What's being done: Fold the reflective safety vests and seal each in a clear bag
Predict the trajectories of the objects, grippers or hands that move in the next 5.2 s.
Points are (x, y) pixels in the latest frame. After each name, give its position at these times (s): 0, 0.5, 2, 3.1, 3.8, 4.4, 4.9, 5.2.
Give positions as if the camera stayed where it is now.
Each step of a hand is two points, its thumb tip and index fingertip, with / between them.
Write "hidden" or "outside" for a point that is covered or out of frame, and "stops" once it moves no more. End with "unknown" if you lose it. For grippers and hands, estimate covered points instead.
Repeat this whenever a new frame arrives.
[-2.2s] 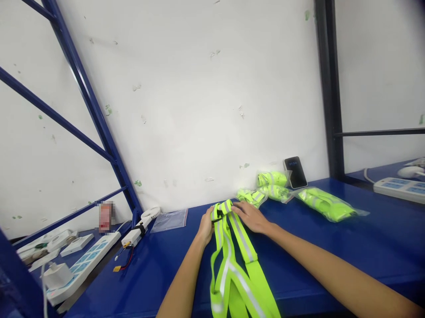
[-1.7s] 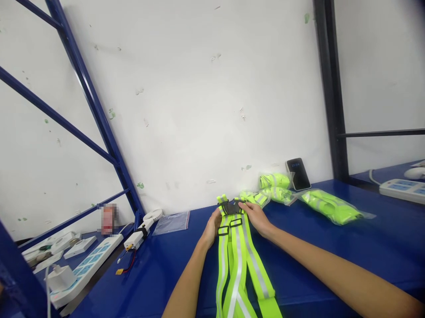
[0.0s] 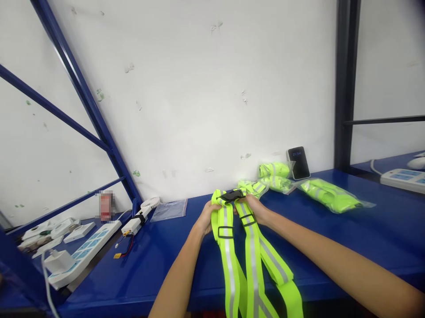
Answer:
neon yellow reflective strap vest: (251, 252) (251, 251) (245, 251) (238, 253) (236, 248) (238, 251) (229, 253) (223, 248)
left hand: (223, 207)/(224, 203) (223, 202)/(224, 197) (226, 204)/(230, 206) (231, 209)/(230, 203) (222, 203)/(225, 198) (221, 201)/(222, 196) (220, 208)/(217, 200) (214, 204)/(215, 197)
right hand: (237, 201)/(234, 199) (233, 201)/(235, 203) (231, 202)/(229, 201) (231, 204)/(229, 191) (233, 197)/(235, 189) (239, 205)/(228, 197) (229, 209)/(224, 196) (228, 212)/(227, 190)

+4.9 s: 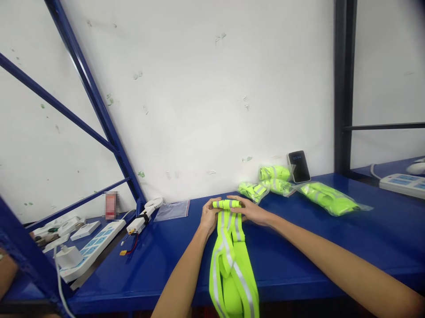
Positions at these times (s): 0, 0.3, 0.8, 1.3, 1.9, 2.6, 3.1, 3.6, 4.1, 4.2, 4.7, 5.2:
neon yellow reflective strap vest: (230, 252) (225, 248) (239, 246) (237, 240) (228, 230) (232, 220) (229, 220) (228, 217) (228, 219) (228, 219) (229, 221) (229, 224)
left hand: (222, 208)/(219, 201) (216, 205)/(217, 198) (222, 203)/(224, 197) (222, 204)/(220, 193) (224, 213)/(222, 200) (221, 202)/(224, 197) (221, 203)/(222, 199) (219, 200)/(220, 203) (228, 208)/(224, 200) (227, 208)/(224, 199) (231, 212)/(233, 209) (230, 212)/(227, 201)
right hand: (231, 209)/(226, 198) (230, 212)/(229, 192) (237, 207)/(233, 193) (236, 203)/(234, 191) (235, 201)/(229, 196) (237, 194)/(235, 190) (234, 201)/(233, 193) (240, 192)/(237, 191) (241, 190)/(237, 191) (240, 190)/(237, 190) (239, 192)/(236, 192) (235, 205)/(227, 193)

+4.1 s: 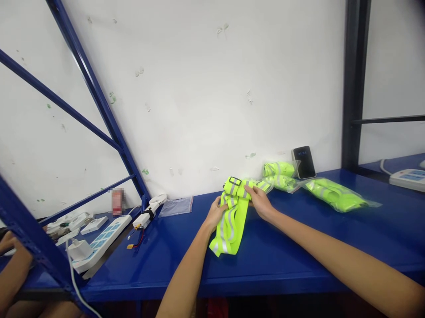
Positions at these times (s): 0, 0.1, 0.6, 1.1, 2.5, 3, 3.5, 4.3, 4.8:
neon yellow reflective strap vest: (232, 215) (231, 215) (233, 216) (233, 219) (233, 210) (235, 207) (235, 202) (235, 198) (230, 203)
clear plastic zip bag: (176, 206) (176, 206) (176, 206) (176, 206) (176, 206) (176, 206) (176, 206) (176, 206) (198, 205)
left hand: (231, 204)/(227, 196) (230, 204)/(227, 196) (235, 208)/(236, 205) (234, 208)/(230, 197) (223, 203)/(225, 192) (225, 195)/(232, 193) (233, 207)/(230, 195) (224, 207)/(220, 194) (217, 208)/(215, 204)
right hand: (244, 186)/(241, 188) (244, 186)/(241, 187) (243, 189)/(240, 188) (238, 201)/(231, 190) (239, 193)/(232, 195) (240, 202)/(240, 198) (242, 204)/(240, 185) (240, 205)/(233, 193) (243, 209)/(230, 198)

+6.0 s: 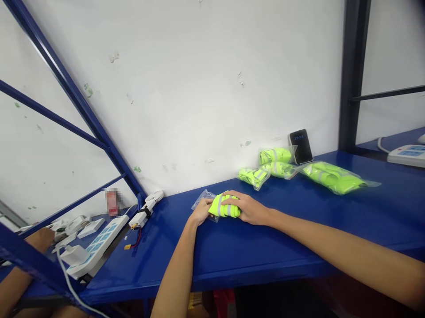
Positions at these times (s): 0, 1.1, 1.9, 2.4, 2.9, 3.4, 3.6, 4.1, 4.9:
neon yellow reflective strap vest: (224, 206) (227, 203) (228, 196) (228, 197) (223, 195) (224, 198) (225, 201) (224, 204) (211, 202)
clear plastic zip bag: (205, 202) (206, 199) (212, 194) (212, 197) (211, 198) (214, 202) (215, 204) (214, 206) (211, 201)
left hand: (220, 205)/(222, 208) (219, 197)/(223, 193) (221, 204)/(219, 189) (230, 206)/(223, 189) (226, 205)/(220, 187) (225, 206)/(225, 192) (228, 208)/(227, 195) (228, 209)/(229, 196) (225, 199)/(223, 185)
right hand: (239, 209)/(220, 205) (239, 206)/(224, 199) (236, 201)/(228, 191) (238, 199)/(228, 190) (229, 199)/(226, 186) (230, 201)/(225, 192) (231, 204)/(226, 196) (233, 204)/(224, 199) (237, 196)/(228, 189)

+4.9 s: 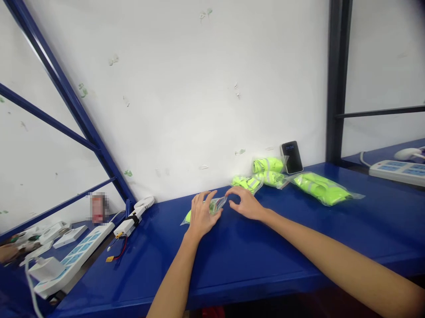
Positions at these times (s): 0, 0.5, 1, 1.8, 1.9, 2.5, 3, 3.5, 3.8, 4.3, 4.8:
neon yellow reflective strap vest: (205, 210) (211, 209) (206, 228) (210, 232) stops
clear plastic zip bag: (205, 209) (213, 209) (210, 223) (213, 228) stops
left hand: (219, 208)/(218, 193) (217, 204)/(214, 198) (215, 193)/(215, 201) (219, 200)/(221, 203) (220, 201)/(222, 204) (220, 202)/(222, 205) (221, 204)/(224, 206) (222, 205)/(223, 208) (219, 204)/(219, 206) (221, 206)/(219, 207) (216, 198)/(215, 203)
right hand: (231, 204)/(223, 197) (225, 197)/(224, 202) (226, 199)/(226, 203) (223, 207)/(223, 208) (222, 206)/(223, 208) (224, 207)/(226, 212) (224, 209)/(226, 213) (223, 209)/(226, 214) (224, 210)/(227, 214) (223, 209)/(223, 211) (223, 205)/(224, 210)

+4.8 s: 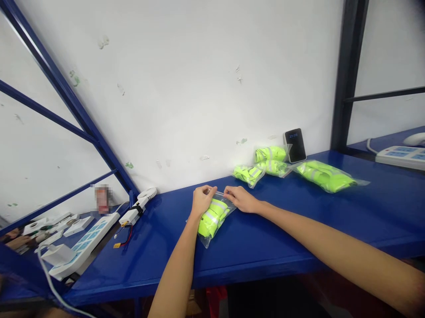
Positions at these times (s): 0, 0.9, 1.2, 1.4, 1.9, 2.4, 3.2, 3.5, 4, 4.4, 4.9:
neon yellow reflective strap vest: (212, 219) (215, 218) (222, 210) (223, 208) (211, 210) (207, 210) (206, 209) (207, 211) (207, 210) (208, 209) (209, 205)
clear plastic zip bag: (214, 217) (217, 215) (225, 204) (225, 204) (215, 207) (213, 207) (212, 207) (211, 208) (211, 208) (212, 206) (212, 201)
left hand: (216, 188)/(216, 192) (217, 186)/(219, 189) (231, 192)/(230, 196) (232, 190)/(228, 198) (225, 189)/(224, 199) (224, 191)/(224, 196) (225, 193)/(221, 200) (226, 196)/(222, 203) (223, 198)/(224, 204) (223, 195)/(225, 201) (205, 184)/(210, 191)
right hand: (224, 194)/(225, 199) (225, 191)/(227, 197) (233, 183)/(232, 191) (232, 188)/(230, 193) (228, 193)/(226, 194) (226, 195)/(227, 198) (226, 198)/(227, 203) (225, 201)/(225, 205) (226, 199)/(227, 203) (228, 197)/(229, 198) (228, 189)/(231, 191)

